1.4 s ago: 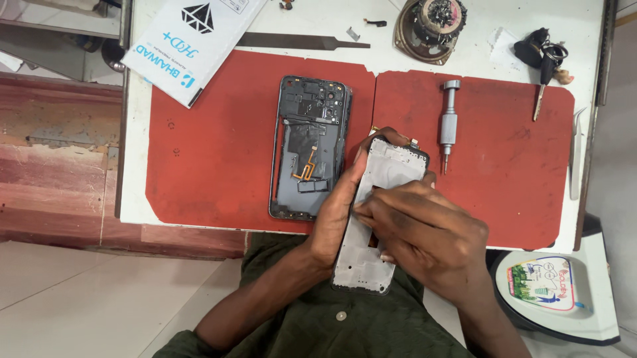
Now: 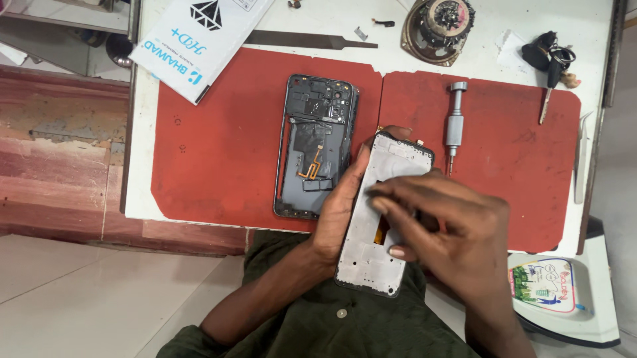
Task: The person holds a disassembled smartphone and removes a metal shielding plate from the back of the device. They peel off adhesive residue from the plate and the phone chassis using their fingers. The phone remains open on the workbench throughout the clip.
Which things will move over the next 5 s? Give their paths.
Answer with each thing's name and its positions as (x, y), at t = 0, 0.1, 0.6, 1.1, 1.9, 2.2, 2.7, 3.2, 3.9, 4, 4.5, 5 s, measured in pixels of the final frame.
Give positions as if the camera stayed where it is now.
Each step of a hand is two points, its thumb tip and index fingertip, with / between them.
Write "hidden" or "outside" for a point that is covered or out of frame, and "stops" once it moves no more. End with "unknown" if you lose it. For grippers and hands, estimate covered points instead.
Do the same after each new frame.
small black adhesive wad: (374, 191) (375, 182) (375, 163) (365, 182) (381, 163) (388, 150) (384, 145) hidden hidden hidden hidden hidden
left hand: (357, 150)/(405, 145) (357, 148)/(404, 139) (355, 144)/(405, 141) (358, 144)/(408, 161) (363, 151)/(407, 147) (357, 147)/(412, 142) (357, 148)/(411, 165) (357, 150)/(411, 157) (358, 139)/(401, 146) (357, 138)/(402, 145) (355, 145)/(395, 147) (350, 150)/(395, 143)
right hand: (380, 206)/(379, 185) (386, 194)/(387, 172) (383, 176)/(388, 153) (372, 193)/(373, 173) (399, 178)/(397, 152) (398, 164)/(402, 138) (394, 158)/(398, 135) (375, 197)/(377, 175) (369, 234)/(369, 216) (368, 232)/(368, 213) (368, 239)/(365, 224) (367, 250)/(364, 230)

